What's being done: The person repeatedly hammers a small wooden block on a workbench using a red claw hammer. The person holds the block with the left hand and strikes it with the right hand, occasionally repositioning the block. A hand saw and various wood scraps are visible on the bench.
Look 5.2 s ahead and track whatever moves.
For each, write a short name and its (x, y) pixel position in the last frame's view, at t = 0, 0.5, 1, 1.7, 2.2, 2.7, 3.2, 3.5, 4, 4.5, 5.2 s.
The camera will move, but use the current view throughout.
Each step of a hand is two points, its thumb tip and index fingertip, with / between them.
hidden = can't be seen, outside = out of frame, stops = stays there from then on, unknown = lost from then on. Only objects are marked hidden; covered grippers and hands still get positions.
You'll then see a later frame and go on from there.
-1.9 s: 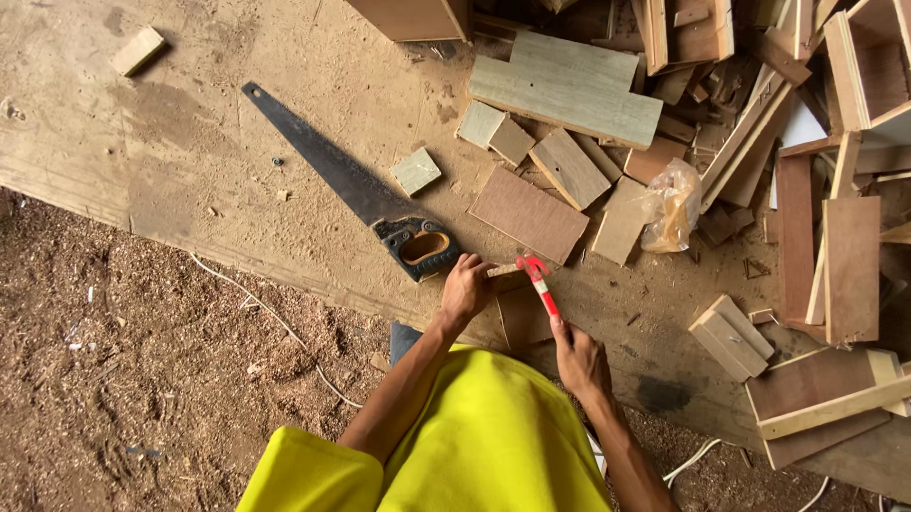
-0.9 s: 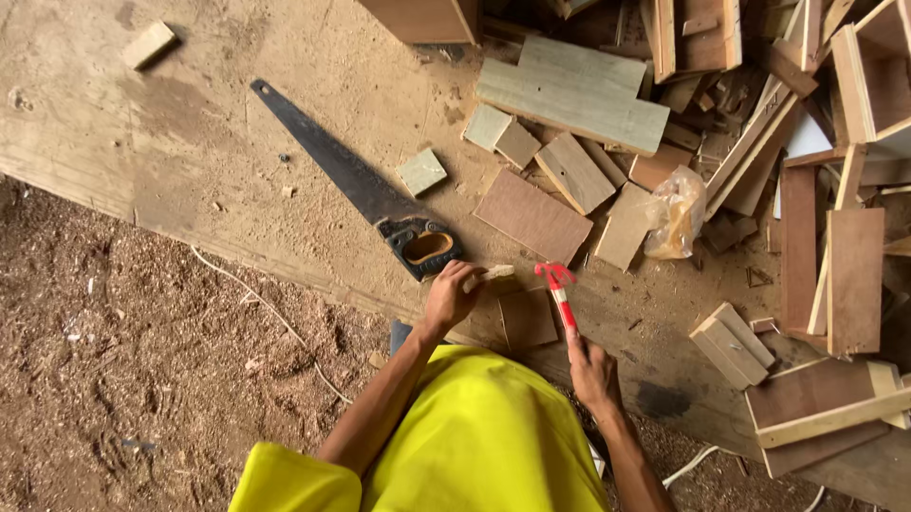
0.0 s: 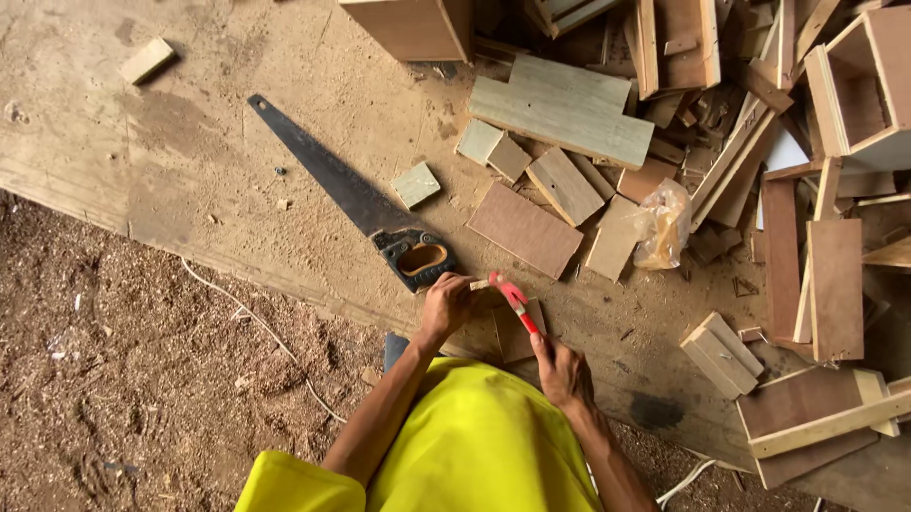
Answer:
red claw hammer: (525, 317) (515, 310) (542, 304) (528, 304) (514, 318) (512, 315) (531, 304) (535, 301) (535, 305) (537, 299) (526, 302)
small tan wooden block: (484, 289) (483, 283) (493, 276) (490, 283) (498, 279) (498, 274) (490, 283) (495, 280) stops
left hand: (478, 290)/(474, 276) (477, 291)/(476, 276) (483, 287)/(479, 277) (491, 292)/(485, 277) (489, 291)/(483, 282) (487, 292)/(482, 279) (486, 294)/(484, 276) (490, 289)/(488, 275) (494, 284)/(491, 270) (497, 281)/(497, 261) (496, 282)/(496, 262)
right hand: (538, 334)/(540, 350) (528, 334)/(532, 354) (552, 324)/(549, 343) (539, 331)/(544, 354) (527, 333)/(529, 349) (525, 335)/(531, 361) (546, 326)/(550, 353) (547, 324)/(550, 357) (546, 325)/(544, 343) (548, 314)/(545, 325) (538, 320)/(539, 343)

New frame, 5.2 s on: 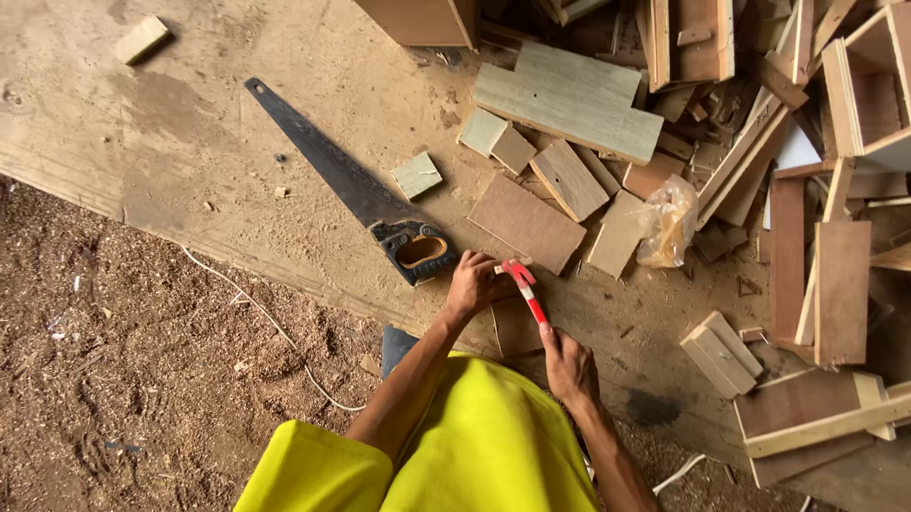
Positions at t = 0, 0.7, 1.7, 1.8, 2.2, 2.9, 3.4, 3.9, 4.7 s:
red claw hammer: (532, 303) (537, 296) (526, 301) (537, 308) (547, 296) (543, 298) (551, 296) (559, 303) (532, 305)
right hand: (545, 323)/(544, 345) (552, 321)/(551, 350) (550, 326)/(553, 357) (557, 328)/(550, 352) (566, 324)/(564, 354) (556, 323)/(550, 350) (565, 322)/(555, 356) (572, 333)/(565, 356) (549, 328)/(543, 347)

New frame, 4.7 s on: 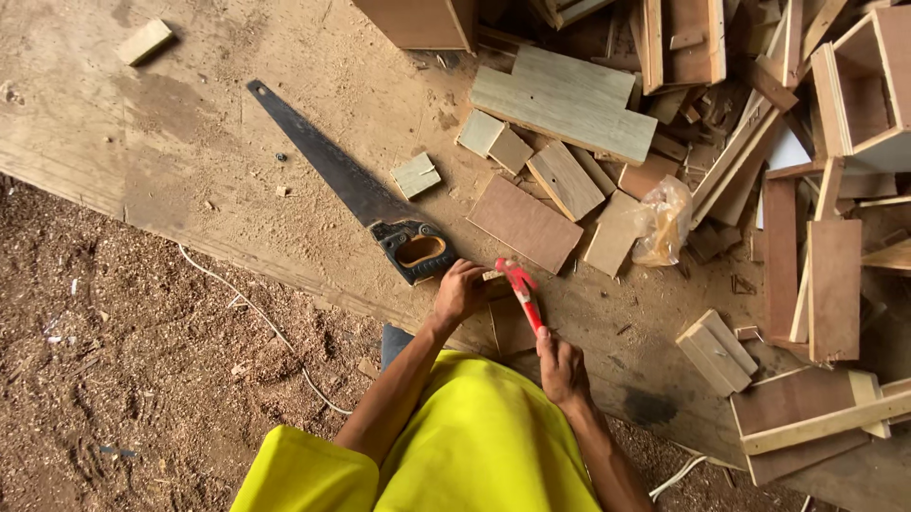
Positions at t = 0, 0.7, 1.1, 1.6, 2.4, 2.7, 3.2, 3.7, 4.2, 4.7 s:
red claw hammer: (530, 307) (516, 313) (555, 303) (542, 305) (534, 307) (537, 310) (535, 310) (521, 309) stops
right hand: (546, 330)/(540, 349) (534, 333)/(536, 355) (568, 331)/(555, 361) (556, 327)/(543, 354) (548, 330)/(545, 356) (548, 335)/(546, 366) (547, 332)/(542, 359) (538, 332)/(538, 359) (540, 332)/(538, 351) (538, 331)/(541, 351)

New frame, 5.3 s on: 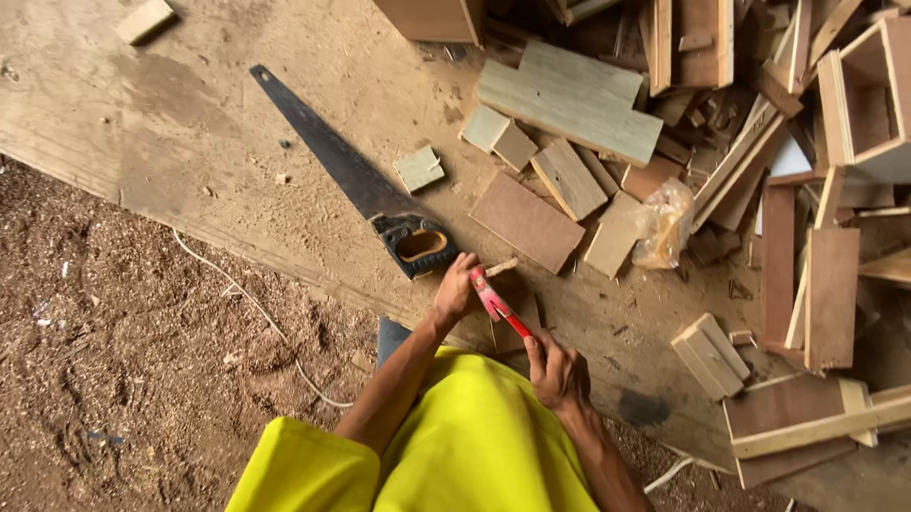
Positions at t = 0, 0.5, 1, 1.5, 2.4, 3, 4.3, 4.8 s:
red claw hammer: (512, 321) (518, 307) (521, 314) (522, 316) (520, 314) (536, 316) (549, 319) (561, 300)
right hand: (533, 340)/(534, 346) (535, 328)/(536, 344) (528, 340)/(540, 352) (516, 340)/(536, 362) (521, 342)/(536, 357) (530, 342)/(549, 360) (533, 344)/(546, 366) (539, 326)/(549, 340)

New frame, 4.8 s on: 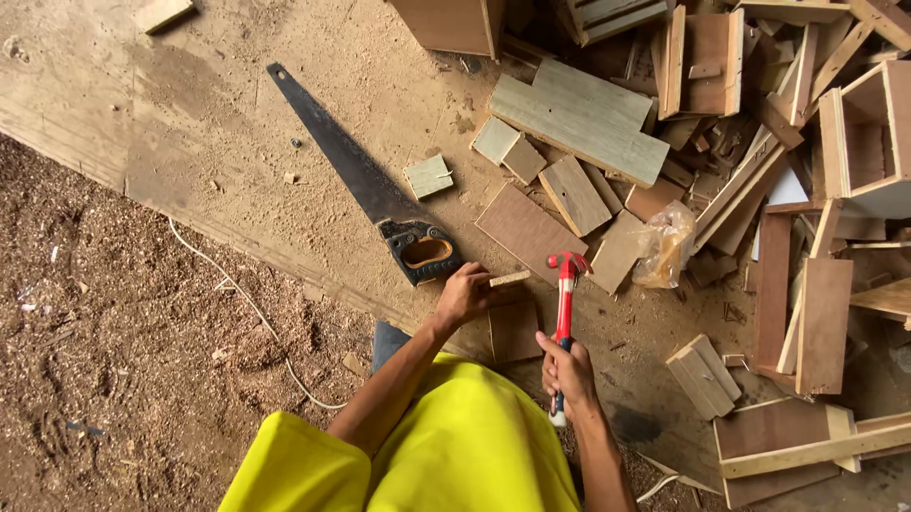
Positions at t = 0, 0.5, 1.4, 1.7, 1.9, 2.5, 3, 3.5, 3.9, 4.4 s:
red claw hammer: (564, 313) (545, 312) (509, 323) (506, 328) (517, 329) (543, 321) (543, 326) (543, 314) (508, 321) (551, 323)
right hand: (541, 338)/(552, 352) (537, 339)/(546, 364) (527, 338)/(532, 369) (522, 344)/(524, 365) (531, 352)/(532, 374) (556, 343)/(548, 377) (553, 349)/(545, 379) (550, 333)/(544, 364) (523, 339)/(528, 369) (559, 345)/(549, 372)

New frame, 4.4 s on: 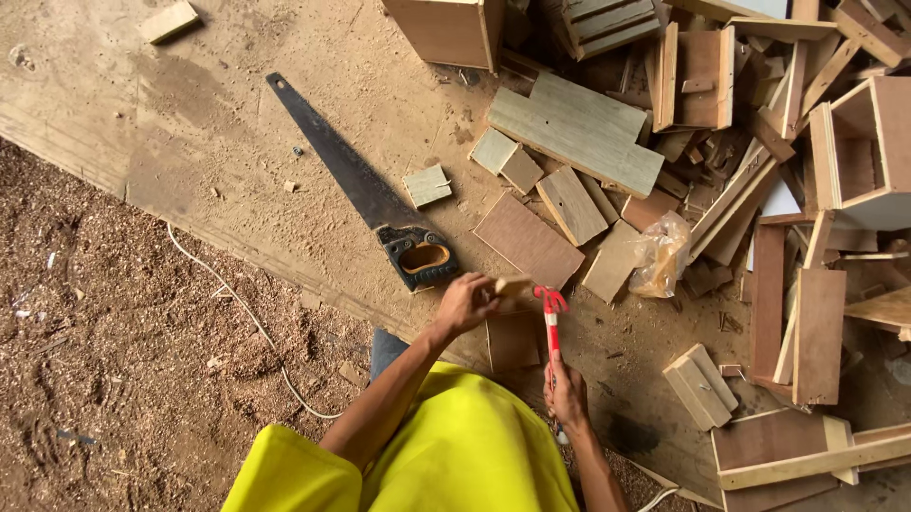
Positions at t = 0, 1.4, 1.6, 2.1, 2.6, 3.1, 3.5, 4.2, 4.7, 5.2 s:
red claw hammer: (552, 333) (602, 374) (597, 372) (578, 388) (586, 401) (610, 368) (589, 330) (498, 284) (544, 298) (533, 325)
small tan wooden block: (511, 289) (540, 318) (524, 314) (513, 324) (525, 333) (574, 331) (577, 345) stops
square brown plywood piece: (512, 341) (512, 341) (512, 341) (512, 341) (526, 344) (579, 339) (592, 354) stops
small pale green wooden block: (427, 185) (427, 185) (427, 185) (427, 185) (427, 185) (427, 185) (427, 185) (427, 185) (503, 279) (497, 288)
left hand: (497, 301)/(496, 281) (542, 348)/(574, 309) (545, 330)/(552, 307) (543, 340)/(541, 310) (531, 366)/(549, 316) (597, 354)/(618, 304) (501, 277)/(500, 274) (456, 212)/(438, 161) (499, 290)/(510, 240) (498, 297)/(511, 256)
right hand: (560, 355)/(550, 381) (600, 394)/(594, 396) (594, 391)/(586, 396) (574, 403)/(572, 404) (578, 420)/(573, 420) (596, 389)/(601, 390) (575, 353)/(576, 361) (482, 298)/(487, 307) (527, 319)/(532, 330) (524, 343)/(532, 349)

